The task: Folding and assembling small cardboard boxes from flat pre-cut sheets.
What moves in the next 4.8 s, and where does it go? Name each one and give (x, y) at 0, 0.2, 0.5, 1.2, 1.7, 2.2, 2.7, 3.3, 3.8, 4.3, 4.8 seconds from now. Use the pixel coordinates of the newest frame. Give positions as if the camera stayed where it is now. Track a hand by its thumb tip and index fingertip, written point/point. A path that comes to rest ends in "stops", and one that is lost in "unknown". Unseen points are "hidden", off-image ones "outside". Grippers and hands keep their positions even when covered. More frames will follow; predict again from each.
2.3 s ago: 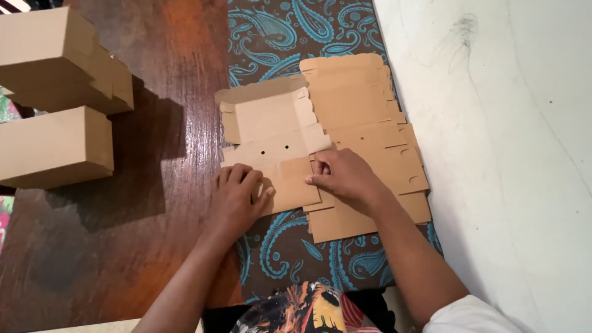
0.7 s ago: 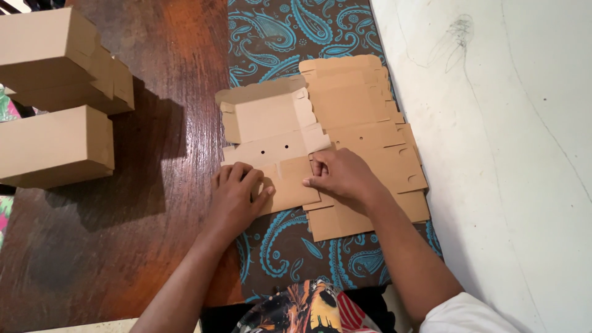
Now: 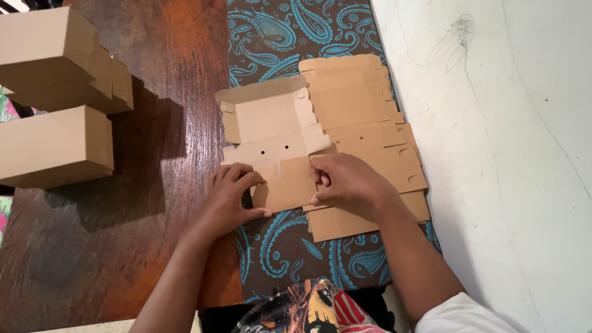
left hand: (266, 215)/(262, 186) (267, 206)/(262, 186) (264, 205)/(239, 161) (273, 198)/(268, 165) (272, 197)/(263, 158) (272, 197)/(258, 167) (273, 197)/(257, 167) (272, 198)/(257, 167) (274, 196)/(258, 169) stops
right hand: (320, 206)/(322, 188) (311, 188)/(318, 182) (307, 186)/(327, 154) (305, 186)/(296, 147) (290, 189)/(293, 146) (291, 190)/(294, 157) (292, 189)/(293, 149) (297, 189)/(295, 154) (297, 190)/(296, 153) (298, 183)/(298, 152) (298, 181)/(298, 152)

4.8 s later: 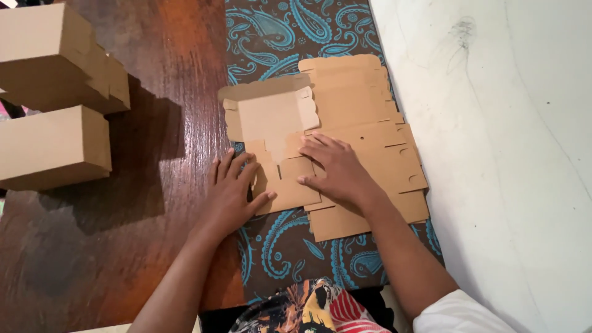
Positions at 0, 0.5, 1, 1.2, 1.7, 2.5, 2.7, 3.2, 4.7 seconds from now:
left hand: (274, 194)/(259, 168) (273, 193)/(259, 167) (272, 198)/(255, 166) (270, 202)/(253, 160) (270, 200)/(264, 142) (273, 203)/(259, 139) (277, 203)/(264, 135) (278, 199)/(260, 138) (279, 185)/(265, 132)
right hand: (300, 182)/(300, 154) (302, 181)/(300, 153) (298, 173)/(298, 152) (293, 173)/(315, 116) (294, 173)/(309, 116) (294, 181)/(293, 133) (291, 176)/(293, 133) (286, 167)/(291, 129) (288, 174)/(282, 120)

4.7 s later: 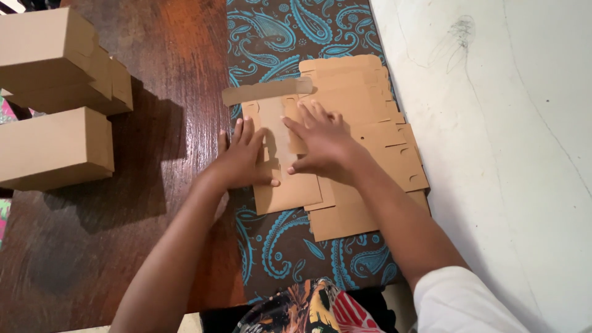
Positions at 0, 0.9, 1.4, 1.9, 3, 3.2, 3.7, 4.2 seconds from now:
left hand: (279, 185)/(265, 133) (273, 178)/(269, 157) (274, 178)/(273, 163) (252, 165)/(275, 167) (260, 169)/(266, 167) (260, 169)/(262, 165) (253, 174)/(258, 173) (257, 178)/(254, 182)
right hand: (288, 174)/(282, 120) (300, 170)/(297, 161) (297, 214)/(291, 194) (296, 177)/(286, 173) (306, 161)/(303, 156) (305, 163)/(300, 158) (311, 164)/(303, 164) (316, 173)/(310, 169)

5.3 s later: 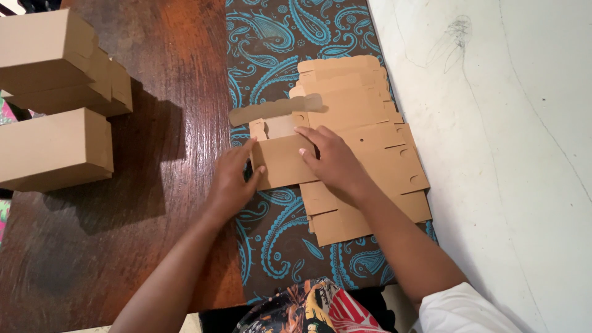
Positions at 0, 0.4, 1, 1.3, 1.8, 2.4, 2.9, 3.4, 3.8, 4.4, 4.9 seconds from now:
left hand: (261, 169)/(255, 139) (263, 170)/(258, 146) (265, 171)/(259, 148) (264, 172)/(257, 139) (265, 173)/(256, 147) (271, 176)/(256, 113) (271, 176)/(256, 124) (272, 176)/(255, 124) (268, 176)/(255, 120) (276, 171)/(257, 126) (277, 167)/(257, 127)
right hand: (301, 150)/(296, 127) (303, 155)/(302, 137) (303, 158)/(307, 132) (297, 156)/(307, 117) (305, 149)/(304, 130) (302, 150)/(319, 93) (301, 150)/(302, 115) (301, 151)/(304, 117) (296, 151)/(303, 105) (281, 138)/(298, 119) (291, 127)/(299, 120)

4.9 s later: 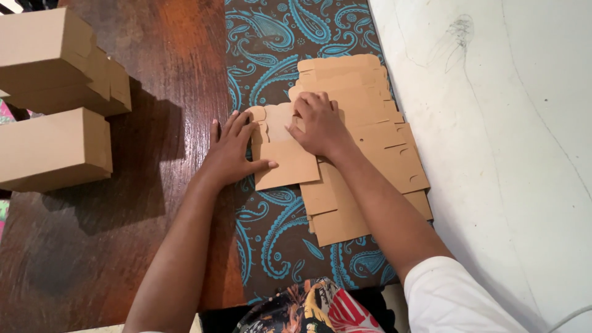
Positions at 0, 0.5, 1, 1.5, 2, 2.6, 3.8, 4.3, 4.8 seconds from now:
left hand: (277, 167)/(257, 127) (277, 166)/(259, 126) (278, 165)/(259, 125) (279, 162)/(263, 128) (274, 154)/(259, 135) (270, 153)/(256, 145) (279, 149)/(258, 126) (280, 148)/(247, 129) (281, 148)/(252, 124)
right hand: (291, 126)/(299, 119) (295, 124)/(301, 119) (300, 112)/(303, 110) (299, 116)/(288, 108) (299, 118)/(298, 118) (299, 129)/(299, 127) (292, 133)/(290, 129) (303, 132)/(306, 126) (301, 129)/(311, 124)

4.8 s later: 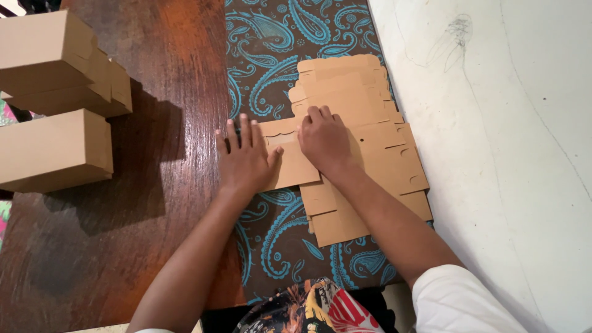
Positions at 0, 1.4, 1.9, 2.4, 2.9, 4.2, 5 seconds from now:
small die-cut cardboard box blank: (285, 154) (284, 157) (284, 158) (279, 137) (278, 135) (280, 146) (280, 149)
left hand: (281, 148)/(252, 125) (296, 165)/(287, 131) (297, 169)/(289, 146) (292, 156)/(284, 160) (301, 158)/(305, 153) (303, 180)/(313, 158) (313, 181)/(312, 159)
right hand: (301, 129)/(311, 125) (294, 136)/(284, 126) (293, 136)/(285, 116) (297, 119)/(289, 110) (294, 109)/(288, 105) (297, 132)/(298, 130) (298, 145)/(293, 142)

